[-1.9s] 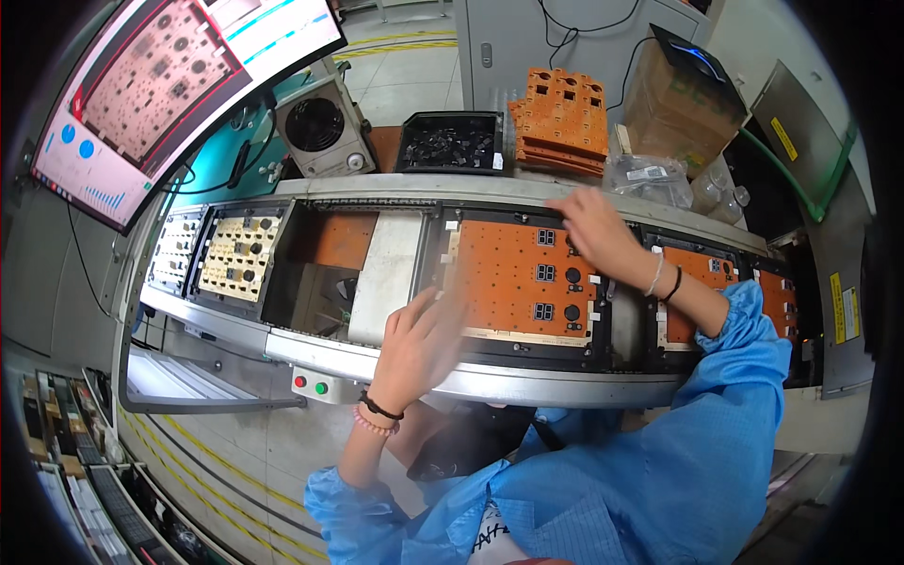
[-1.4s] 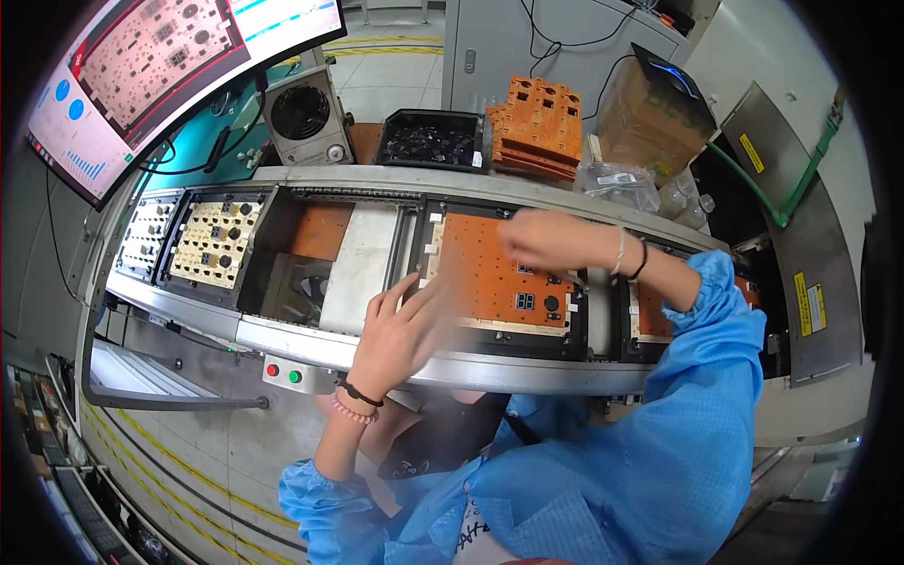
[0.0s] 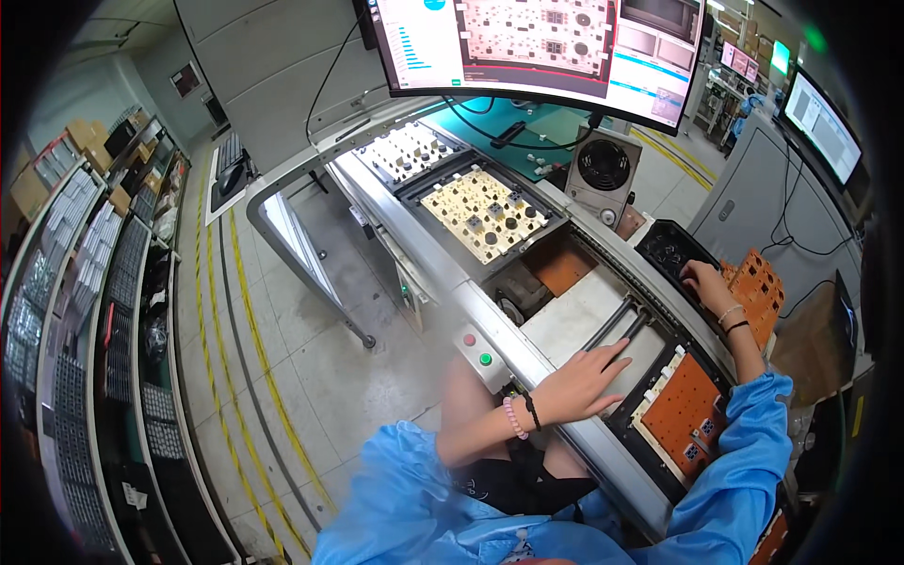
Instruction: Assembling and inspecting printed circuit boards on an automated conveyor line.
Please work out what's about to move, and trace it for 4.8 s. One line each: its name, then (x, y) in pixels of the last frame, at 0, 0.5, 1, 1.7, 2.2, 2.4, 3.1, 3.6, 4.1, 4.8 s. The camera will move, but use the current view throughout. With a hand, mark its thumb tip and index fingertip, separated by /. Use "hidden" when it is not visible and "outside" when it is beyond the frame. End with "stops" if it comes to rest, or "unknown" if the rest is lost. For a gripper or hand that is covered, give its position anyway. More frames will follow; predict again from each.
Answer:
small black electronic components: hidden (687, 270) (603, 350) (605, 350) (619, 320) (611, 319) (598, 292) (585, 288) (610, 271) (625, 298)
left hand: (614, 397)/(628, 356) (613, 387)/(622, 358) (598, 360)/(601, 335) (596, 368)/(598, 357) (511, 309)/(516, 302) (504, 309)/(510, 304) (563, 397)/(559, 394) (571, 371)/(578, 364) (577, 400)/(581, 392) (570, 356)/(580, 351)
right hand: (687, 283)/(687, 272) (691, 269)/(688, 263) (612, 342)/(608, 354) (612, 345)/(607, 358) (630, 310)/(615, 318) (624, 312)/(606, 318) (602, 293)/(595, 295) (584, 302)/(589, 286) (620, 275)/(607, 272) (638, 293)/(620, 297)

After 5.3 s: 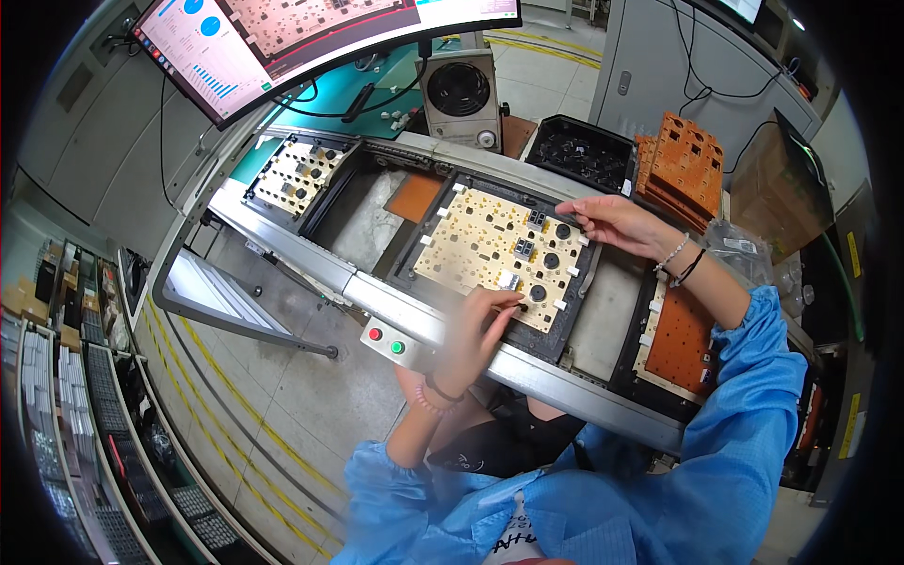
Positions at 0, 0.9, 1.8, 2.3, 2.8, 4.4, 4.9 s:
small black electronic components: (561, 212) (571, 240) (590, 217) (585, 237) (590, 239) hidden hidden
left hand: (513, 313)/(517, 300) (511, 313)/(514, 302) (538, 323)/(537, 311) (555, 317)/(554, 307) (542, 312)/(538, 308) (541, 302)/(542, 296) (563, 241)/(570, 232)
right hand: (578, 203)/(560, 210) (574, 243)/(575, 233) (590, 225)/(587, 223) (594, 234)/(584, 236) (596, 235)/(587, 239) (615, 268)/(606, 250) (620, 282)/(604, 250)

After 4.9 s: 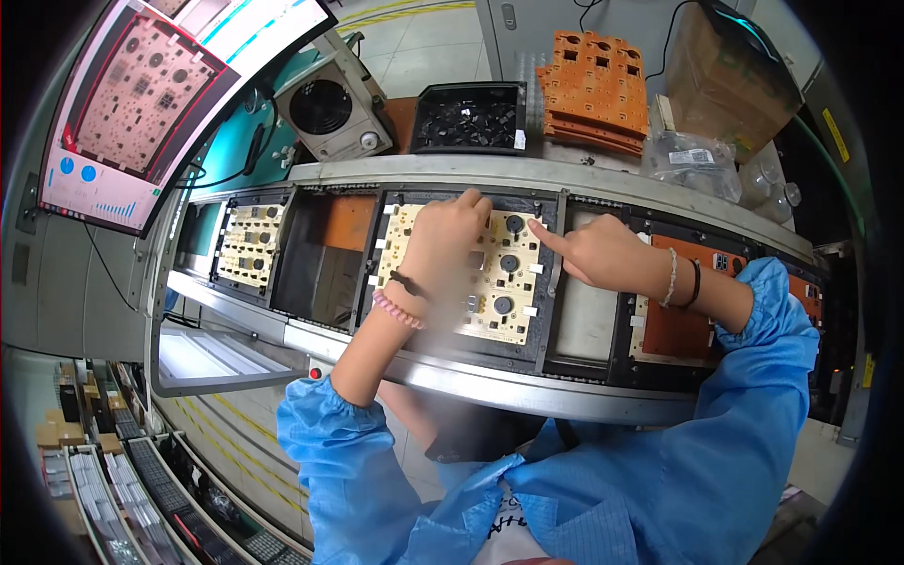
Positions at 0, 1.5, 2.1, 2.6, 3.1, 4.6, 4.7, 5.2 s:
orange perforated cover plate: (597, 76) (597, 76) (597, 76) (581, 79) (572, 86) (491, 271) (492, 270) (499, 265)
left hand: (476, 229)/(480, 215) (418, 244)/(402, 206) (417, 282)/(400, 234) (422, 319)/(400, 267) (424, 325)/(396, 274) (452, 341)/(452, 304) (452, 341)/(452, 304) (445, 342)/(429, 302)
right hand: (570, 255)/(534, 222) (584, 290)/(548, 280) (524, 120)/(498, 104) (617, 84)/(583, 57) (632, 96)/(614, 67) (551, 241)/(513, 210) (555, 243)/(517, 210) (550, 281)/(534, 233)

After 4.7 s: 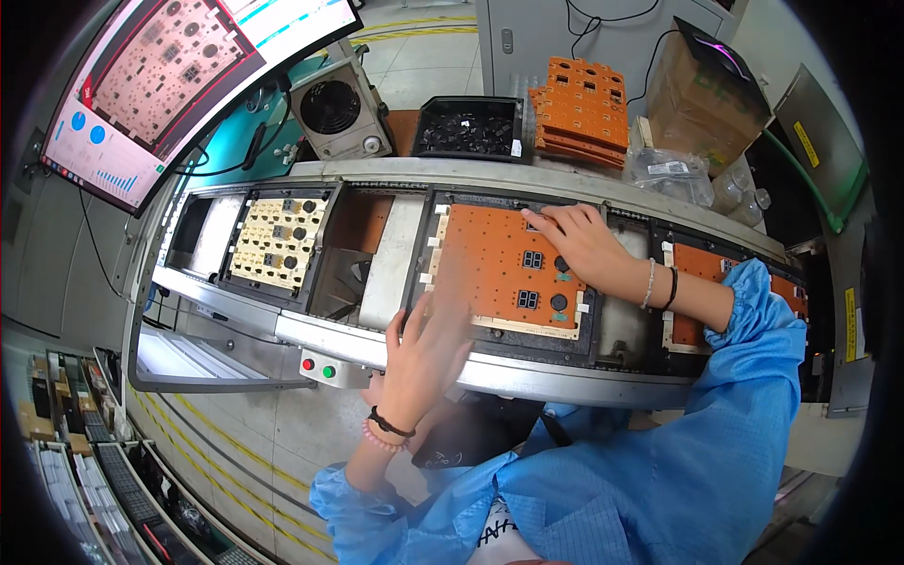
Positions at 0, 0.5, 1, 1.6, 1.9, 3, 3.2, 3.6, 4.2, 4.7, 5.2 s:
orange perforated cover plate: (508, 267) (507, 263) (548, 285) stops
small black electronic components: hidden hidden hidden hidden hidden hidden hidden (476, 139) (470, 135) (417, 254) (415, 235)
left hand: (462, 346)/(464, 304) (455, 346)/(441, 301) (449, 342)/(444, 304) (481, 344)/(479, 309) (476, 343)/(478, 310) (409, 310)/(406, 286) (399, 305)/(395, 285) (399, 305)/(393, 284) (467, 321)/(475, 315) (401, 276)/(425, 261) (402, 290)/(409, 267)
right hand: (566, 246)/(531, 210) (563, 284)/(548, 233) (573, 287)/(552, 237) (604, 204)/(602, 194) (534, 277)/(533, 274) (481, 150)/(476, 137) (478, 136)/(475, 132) (476, 140)/(474, 135) (470, 132)/(467, 131) (423, 247)/(415, 248) (429, 232)/(419, 233)

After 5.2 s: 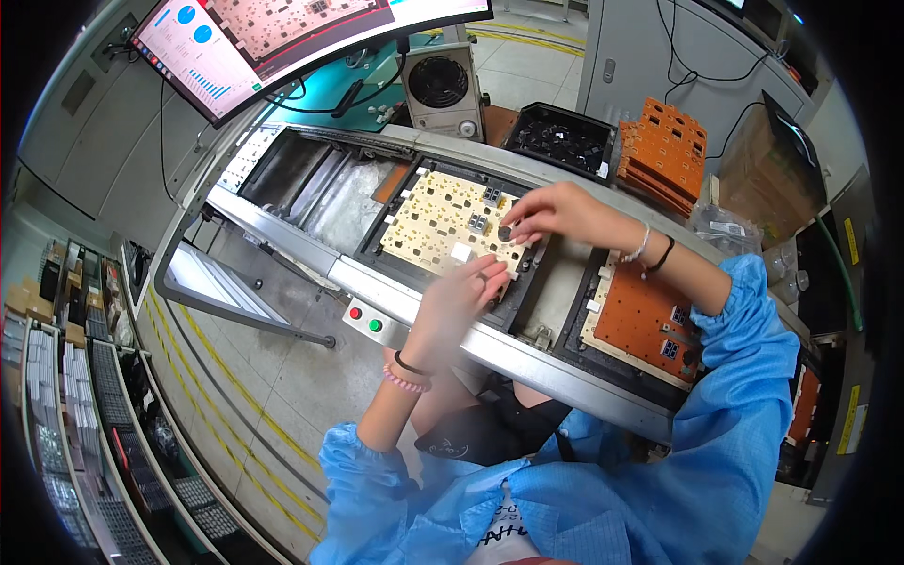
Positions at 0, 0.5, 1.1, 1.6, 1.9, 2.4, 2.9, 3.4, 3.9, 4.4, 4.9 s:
small black electronic components: (506, 227) (525, 200) (523, 198) (543, 202) (539, 216) (535, 218) (533, 226) (530, 245) hidden hidden hidden
left hand: (479, 279)/(490, 258) (464, 282)/(465, 271) (473, 290)/(469, 275) (489, 305)/(486, 288) (505, 295)/(502, 287) (516, 296)/(515, 288) (520, 300)/(521, 285) (509, 304)/(513, 283) (504, 291)/(513, 278) (531, 224)/(541, 212) (528, 259)/(535, 245)
right hand: (522, 228)/(510, 227) (529, 196)/(526, 197) (535, 224)/(535, 217) (552, 205)/(543, 204) (556, 214)/(542, 212) (545, 223)/(538, 223) (545, 227)/(539, 228) (550, 262)/(551, 254) (596, 238)/(577, 227) (598, 254)/(582, 235) (594, 289)/(580, 270)

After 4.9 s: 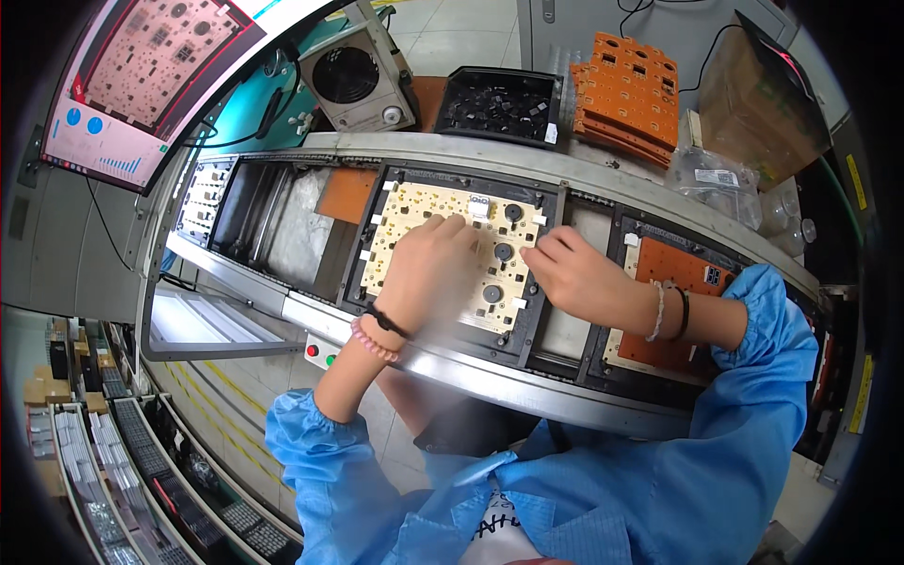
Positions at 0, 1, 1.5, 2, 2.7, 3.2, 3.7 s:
orange perforated cover plate: (631, 83) (631, 83) (627, 78) (645, 94) (515, 203) (487, 253) (491, 256)
left hand: (469, 259)/(474, 241) (408, 225)/(399, 189) (421, 224)/(404, 186) (420, 269)/(399, 216) (421, 295)/(399, 251) (408, 310)/(410, 275) (419, 316)/(415, 278)
right hand: (553, 277)/(534, 258) (632, 132)/(608, 111) (664, 105)/(635, 69) (687, 120)/(660, 81) (535, 143)/(538, 130) (508, 210)/(503, 182) (542, 237)/(525, 190)

